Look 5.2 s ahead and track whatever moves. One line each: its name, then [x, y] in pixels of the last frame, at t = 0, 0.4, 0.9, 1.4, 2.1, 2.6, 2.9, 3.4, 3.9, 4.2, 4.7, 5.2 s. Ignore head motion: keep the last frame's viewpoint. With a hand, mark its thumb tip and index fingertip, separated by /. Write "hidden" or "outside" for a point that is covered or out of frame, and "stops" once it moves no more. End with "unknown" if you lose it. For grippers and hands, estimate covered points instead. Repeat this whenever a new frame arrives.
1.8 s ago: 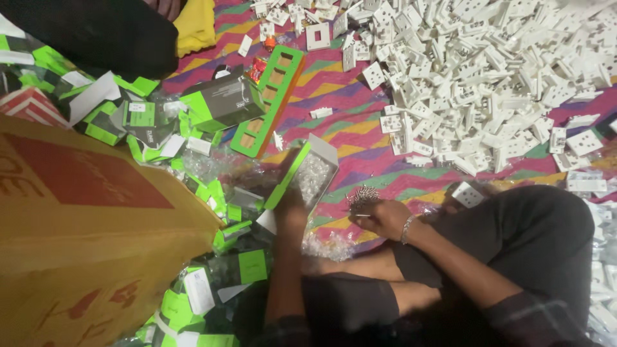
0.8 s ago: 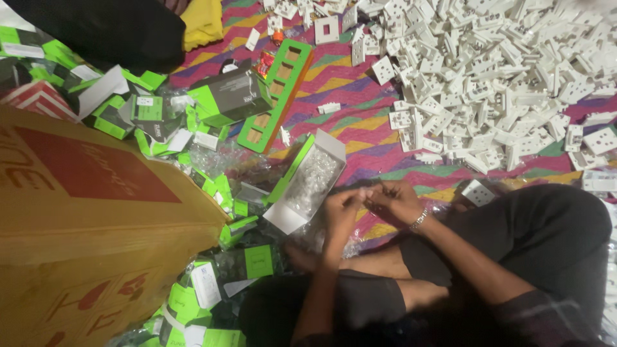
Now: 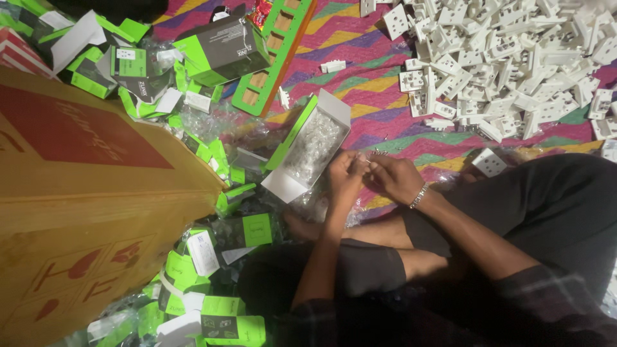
thin metal pick tool: [367, 161] [373, 160] [381, 159] [389, 158] [398, 142] [405, 130] hidden hidden hidden [396, 160] [384, 164] [372, 167]
small clear screw packet: [362, 161] [369, 162] [402, 163] [367, 161] [410, 177] [370, 161] [340, 185] hidden hidden hidden hidden hidden
small clear screw packet: hidden hidden hidden hidden hidden hidden hidden hidden [354, 164] [364, 168] stops
left hand: [364, 157]/[366, 157] [367, 164]/[368, 160] [405, 180]/[404, 177] [373, 162]/[372, 156] [401, 181]/[403, 179] [371, 163]/[369, 151] [339, 172]/[337, 175] [314, 158]/[313, 156] [347, 165]/[344, 165] [360, 164]/[358, 162] [356, 156]/[359, 156] [359, 160]/[360, 158]
right hand: [374, 167]/[370, 163] [374, 167]/[370, 161] [394, 138]/[387, 146] [373, 160]/[371, 165] [417, 120]/[413, 127] [399, 135]/[395, 147] [395, 134]/[391, 142] [351, 236]/[338, 226] [369, 171]/[363, 158] [371, 167]/[370, 170] [376, 167]/[376, 150] [377, 173]/[369, 164]

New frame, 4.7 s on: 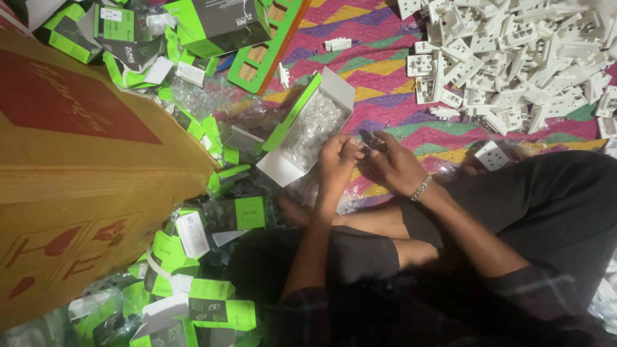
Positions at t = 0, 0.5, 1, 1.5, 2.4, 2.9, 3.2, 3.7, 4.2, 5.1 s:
thin metal pick tool: [383, 151] [370, 153] [387, 127] [395, 134] [408, 115] [415, 123] [414, 124] [411, 124] [388, 147] [348, 189]
small clear screw packet: [364, 147] [362, 151] [403, 160] [374, 145] [373, 152] [369, 147] [369, 153] [363, 149] [368, 151] hidden
left hand: [354, 141]/[357, 142] [357, 146]/[359, 144] [405, 176]/[410, 168] [374, 149]/[379, 146] [372, 160]/[377, 151] [367, 167]/[364, 132] [368, 153]/[366, 151] [360, 153]/[358, 135] [364, 149]/[361, 129] [310, 149]/[302, 146]
right hand: [375, 153]/[375, 136] [375, 160]/[367, 151] [388, 128]/[385, 139] [378, 146]/[374, 144] [409, 113]/[405, 127] [402, 118]/[396, 130] [400, 122]/[394, 131] [398, 123]/[392, 132] [376, 147]/[375, 150] [347, 196]/[343, 192]

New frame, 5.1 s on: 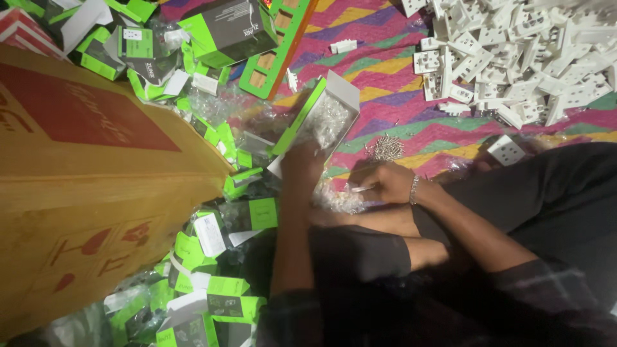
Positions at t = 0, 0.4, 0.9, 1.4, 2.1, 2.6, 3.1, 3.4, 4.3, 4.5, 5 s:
thin metal pick tool: [362, 189] [364, 167] [378, 154] [393, 140] [396, 140] [399, 136] [391, 141] hidden hidden hidden [398, 134]
small clear screw packet: hidden hidden [364, 159] [377, 154] [379, 153] [380, 150] [381, 145] [372, 140] [392, 149] [382, 153] [386, 144]
left hand: [323, 150]/[315, 148] [330, 134]/[328, 136] [363, 157]/[361, 157] [378, 155]/[377, 153] [376, 146]/[377, 151] [377, 148]/[378, 146] [381, 145]/[384, 154] [370, 141]/[374, 140] [386, 152]/[390, 147] [384, 146]/[387, 147] [384, 145]/[387, 152]
right hand: [361, 195]/[356, 192] [364, 175]/[362, 169] [369, 162]/[364, 157] [379, 149]/[378, 150] [382, 150]/[385, 152] [382, 148]/[382, 149] [383, 146]/[384, 152] [394, 133]/[383, 133] [397, 137]/[388, 134] [385, 146]/[376, 141] [384, 145]/[385, 147]

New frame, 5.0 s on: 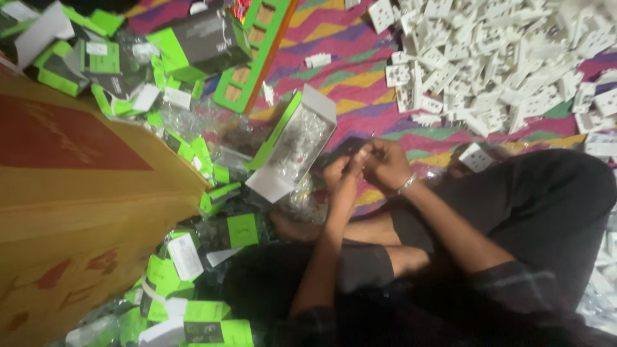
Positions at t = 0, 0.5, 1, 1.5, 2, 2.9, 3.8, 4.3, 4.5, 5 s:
thin metal pick tool: [373, 144] [383, 135] [392, 126] [401, 127] [348, 171] [353, 156] [370, 147] hidden hidden hidden
small clear screw packet: [362, 154] [382, 166] [362, 164] [353, 167] hidden hidden hidden hidden hidden hidden
small clear screw packet: hidden hidden hidden hidden hidden [297, 163] [352, 161] [352, 162] [354, 165] [363, 153]
left hand: [360, 155]/[364, 162] [380, 176]/[383, 180] [358, 163]/[354, 169] [352, 160]/[351, 162] [306, 154]/[298, 144] [302, 156]/[298, 154] [347, 157]/[352, 160] [345, 156]/[348, 155] [350, 159]/[351, 157] [363, 167]/[367, 163]
right hand: [360, 155]/[362, 157] [388, 130]/[386, 139] [383, 130]/[386, 144] [392, 122]/[389, 131] [344, 185]/[333, 171] [345, 167]/[345, 162] [357, 160]/[356, 162] [358, 166]/[350, 164] [357, 167]/[353, 172] [370, 144]/[367, 141]

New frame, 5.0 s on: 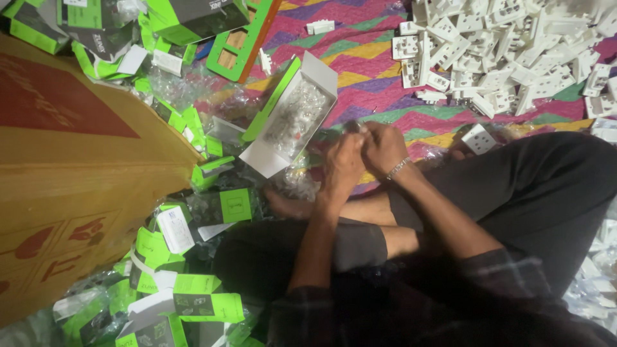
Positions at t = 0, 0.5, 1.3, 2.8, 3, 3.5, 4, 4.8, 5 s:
thin metal pick tool: hidden hidden hidden [377, 123] [377, 123] [373, 129] [371, 128] [366, 132] [365, 132]
small clear screw packet: [362, 130] [354, 131] [341, 132] [363, 133] [365, 133] stops
left hand: [362, 145]/[366, 141] [348, 131]/[344, 122] [336, 130]/[336, 127] [360, 140]/[362, 137] [363, 141]/[363, 137] [363, 137]/[365, 138] stops
right hand: [370, 121]/[367, 118] [355, 138]/[357, 138] [352, 154]/[358, 153] [370, 136]/[372, 136] [371, 134]/[371, 138] [369, 139]/[368, 141] [371, 139]/[373, 138] [366, 146]/[369, 143] [366, 141]/[368, 136]

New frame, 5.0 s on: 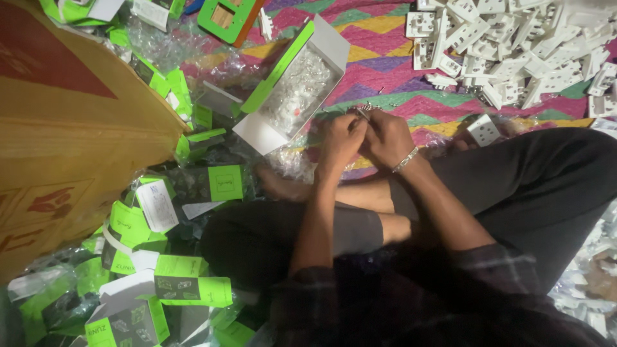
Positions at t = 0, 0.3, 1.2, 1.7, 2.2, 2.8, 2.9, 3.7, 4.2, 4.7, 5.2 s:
thin metal pick tool: [363, 114] [370, 115] [381, 106] [386, 101] [386, 97] [378, 112] [376, 114] [365, 134] [383, 131] hidden hidden
small clear screw packet: hidden hidden hidden hidden hidden hidden hidden hidden [362, 131] [372, 127] [377, 129]
left hand: [363, 119]/[360, 124] [362, 118]/[363, 121] [366, 121]/[371, 124] [367, 122]/[367, 115] [371, 122]/[370, 120] [318, 107]/[313, 101] [298, 100]/[293, 89] [296, 90]/[292, 95] [361, 123]/[363, 132] [370, 130]/[370, 126] [372, 133]/[373, 134]
right hand: [364, 123]/[366, 118] [366, 123]/[368, 121] [371, 116]/[370, 123] [379, 113]/[381, 117] [382, 109]/[382, 112] [362, 124]/[358, 116] [340, 185]/[323, 170] [363, 148]/[364, 134] [369, 136]/[371, 131] [379, 126]/[377, 129] [376, 132]/[375, 136]

